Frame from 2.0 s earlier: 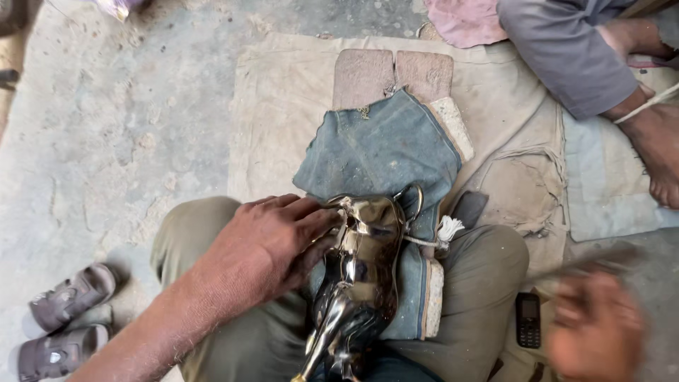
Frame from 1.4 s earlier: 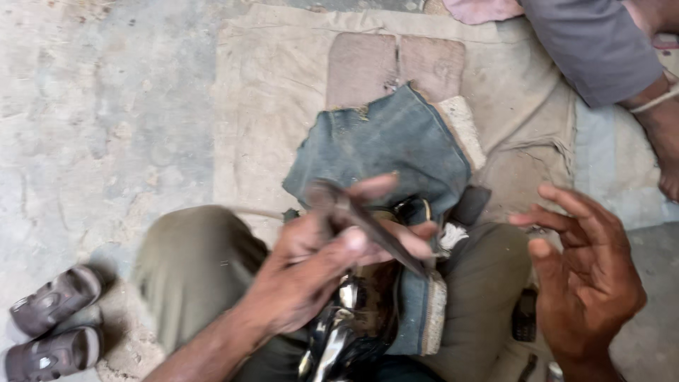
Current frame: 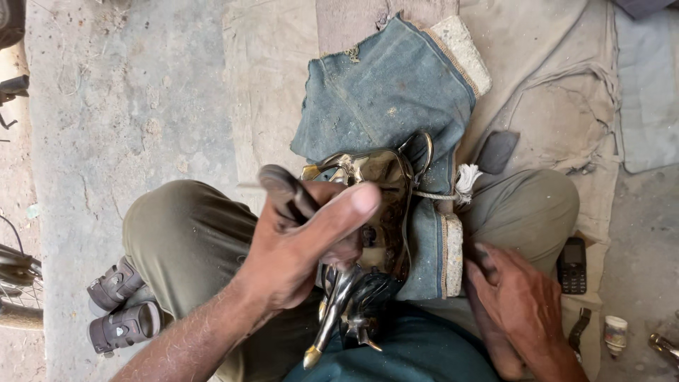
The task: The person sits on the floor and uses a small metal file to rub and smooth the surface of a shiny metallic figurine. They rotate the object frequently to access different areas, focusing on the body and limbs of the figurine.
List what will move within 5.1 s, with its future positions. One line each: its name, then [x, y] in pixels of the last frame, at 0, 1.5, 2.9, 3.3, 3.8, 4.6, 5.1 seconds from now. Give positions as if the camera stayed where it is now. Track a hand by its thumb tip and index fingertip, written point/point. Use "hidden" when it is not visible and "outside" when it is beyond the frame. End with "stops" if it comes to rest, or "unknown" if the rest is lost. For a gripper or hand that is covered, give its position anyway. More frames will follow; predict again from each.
metal divider compass: [295, 198] [432, 204] [439, 228] [433, 222] [437, 233] [438, 216] [463, 255]
flat wooden mallet stick: [490, 334] [490, 334] [580, 287] [585, 248] [560, 267] [470, 284] [470, 284]
left hand: [357, 217]/[344, 241] [401, 239]/[413, 202] [398, 248]/[417, 218] [391, 244]/[413, 213] [396, 245]/[419, 218] [395, 240]/[422, 205] [409, 229]/[447, 232]
right hand: [469, 261]/[484, 237] [436, 205]/[444, 172] [566, 279]/[567, 247] [547, 340]/[606, 262] [573, 336]/[616, 268] [443, 235]/[464, 154] [448, 262]/[465, 230]

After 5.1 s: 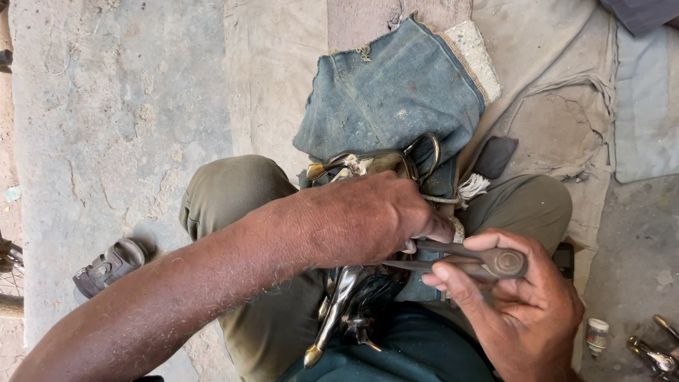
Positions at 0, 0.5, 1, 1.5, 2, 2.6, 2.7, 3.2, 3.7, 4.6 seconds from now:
metal divider compass: [467, 262] [435, 196] [413, 235] [415, 211] [464, 257] [375, 161] [358, 159] [349, 156] [343, 149] [429, 136]
flat wooden mallet stick: [477, 293] [477, 293] [477, 293] [477, 293] [477, 293] [477, 293] [477, 293] [477, 293] [477, 293] [635, 251]
left hand: [414, 235]/[451, 239] [390, 235]/[404, 221] [368, 247]/[381, 218] [368, 222]/[388, 185] [413, 224]/[434, 219] [378, 190]/[380, 168] [372, 195]/[370, 179] [377, 187]/[366, 165] [375, 179]/[355, 159] [400, 169]/[402, 142]
right hand: [452, 268]/[469, 237] [443, 212]/[442, 193] [422, 261]/[405, 241] [410, 232]/[393, 216] [453, 254]/[490, 241] [451, 146]/[476, 79] [559, 97]/[586, 45] [452, 197]/[448, 178] [434, 177]/[417, 177] [541, 303]/[563, 275]

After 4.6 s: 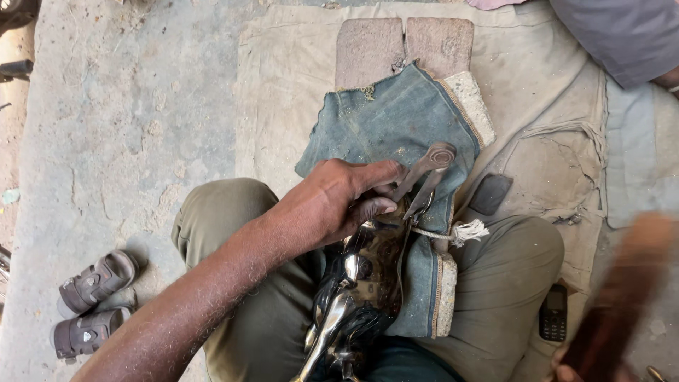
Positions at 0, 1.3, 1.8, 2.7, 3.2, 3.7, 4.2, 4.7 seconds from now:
shiny brass bull figurine: [366, 281] [366, 281] [366, 281] [366, 281] [366, 281] [366, 281] [345, 256] [331, 254]
metal divider compass: [424, 178] [441, 236] [457, 270] [411, 205] [427, 168] [494, 248] [520, 271] [516, 270]
left hand: [396, 208]/[399, 182] [410, 217]/[445, 223] [416, 230]/[422, 234] [382, 203]/[386, 188] [390, 182]/[398, 183] [395, 217]/[397, 212] [356, 316]/[334, 212] [296, 293]/[308, 221]
right hand: [531, 347]/[554, 320] [419, 236]/[467, 210] [425, 265]/[461, 248] [417, 220]/[396, 199] [421, 186]/[410, 161] [479, 245]/[504, 239] [518, 273]/[540, 279] [519, 275]/[540, 282]

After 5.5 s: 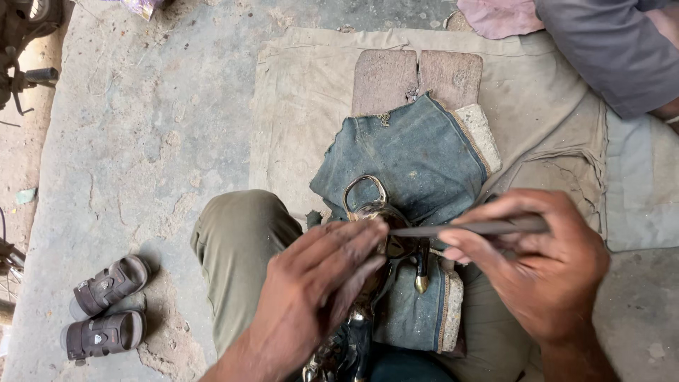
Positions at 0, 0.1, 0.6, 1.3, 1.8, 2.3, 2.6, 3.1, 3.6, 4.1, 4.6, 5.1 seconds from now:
shiny brass bull figurine: [369, 281] [386, 257] stops
metal divider compass: [472, 228] [443, 221] [323, 249] [337, 199] [352, 180] [364, 188] [412, 201] [420, 173] [423, 177] [427, 189] [443, 250] [464, 262]
flat wooden mallet stick: hidden hidden hidden hidden hidden hidden [487, 344] [558, 319] [585, 215] [604, 262] [433, 370] hidden
left hand: [375, 268]/[384, 227] [373, 255]/[384, 208] [346, 278]/[341, 262] [359, 233]/[351, 216] [379, 210]/[365, 185] [385, 208]/[371, 178] [384, 216]/[401, 184] [395, 193]/[401, 172] [397, 196]/[408, 165] [396, 196]/[416, 168] [420, 212]/[455, 215] [430, 215]/[449, 219]
right hand: [462, 223]/[490, 199] [414, 221]/[435, 189] [407, 240]/[419, 244] [439, 235]/[439, 222] [460, 264]/[458, 252] [454, 243]/[442, 253] [449, 267]/[447, 256] [575, 300]/[560, 278] [576, 277]/[642, 203] [580, 287]/[627, 220] [418, 258]/[475, 239] [437, 256]/[473, 234]

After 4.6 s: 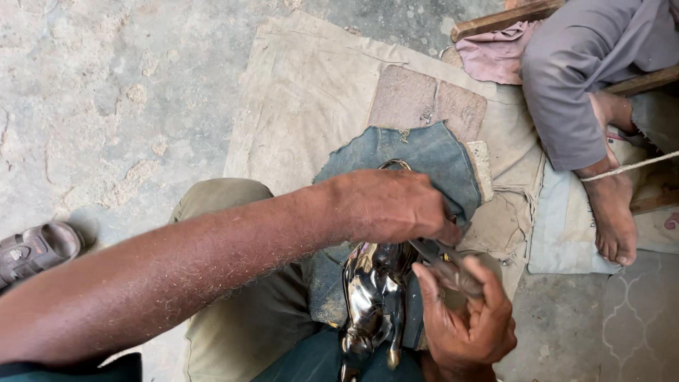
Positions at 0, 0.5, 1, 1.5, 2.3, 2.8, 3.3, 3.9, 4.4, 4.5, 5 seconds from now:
metal divider compass: [446, 265] [461, 277] [448, 200] [413, 207] [441, 187] [462, 248] [466, 233] [410, 244] [418, 243] [422, 239] [423, 253]
left hand: [432, 230]/[457, 237] [438, 233]/[451, 239] [402, 219]/[430, 196] [403, 221]/[405, 196] [401, 195]/[401, 196] [440, 213]/[434, 220] [397, 240]/[428, 224] [387, 272]/[392, 241] [392, 270]/[405, 234] [393, 269]/[407, 236] [396, 270]/[414, 245]
right hand: [419, 268]/[479, 260] [436, 268]/[471, 255] [460, 212]/[466, 186] [437, 224]/[407, 208] [433, 201]/[430, 181] [440, 239]/[484, 242] [437, 232]/[479, 210] [390, 259]/[397, 202] [404, 254]/[418, 192] [409, 252]/[425, 190] [420, 274]/[429, 216]

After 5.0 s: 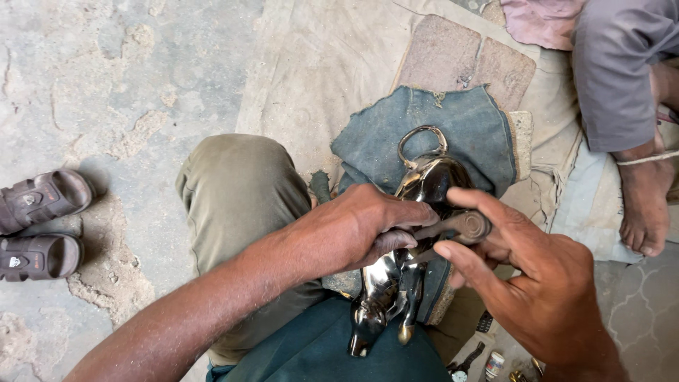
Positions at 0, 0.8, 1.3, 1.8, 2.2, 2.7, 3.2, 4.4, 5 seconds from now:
metal divider compass: [451, 230] [409, 269] [429, 232] [396, 213] [397, 215] [412, 216] [431, 259] [431, 216] [430, 213]
flat wooden mallet stick: hidden hidden hidden hidden [442, 313] [543, 297] [503, 304] [578, 233] [627, 267]
left hand: [417, 245]/[440, 221] [395, 251]/[398, 246] [402, 249]/[407, 235] [398, 250]/[401, 228] [396, 247]/[403, 228] [398, 248]/[403, 230] [401, 258]/[416, 242] [407, 249]/[408, 230] [408, 247]/[401, 228]
right hand: [445, 252]/[463, 190] [378, 284]/[389, 252] [479, 255]/[501, 199] [433, 230]/[433, 217] [423, 239]/[431, 219] [577, 299]/[558, 261] [536, 278]/[511, 267] [580, 288]/[595, 227] [568, 272]/[578, 274]

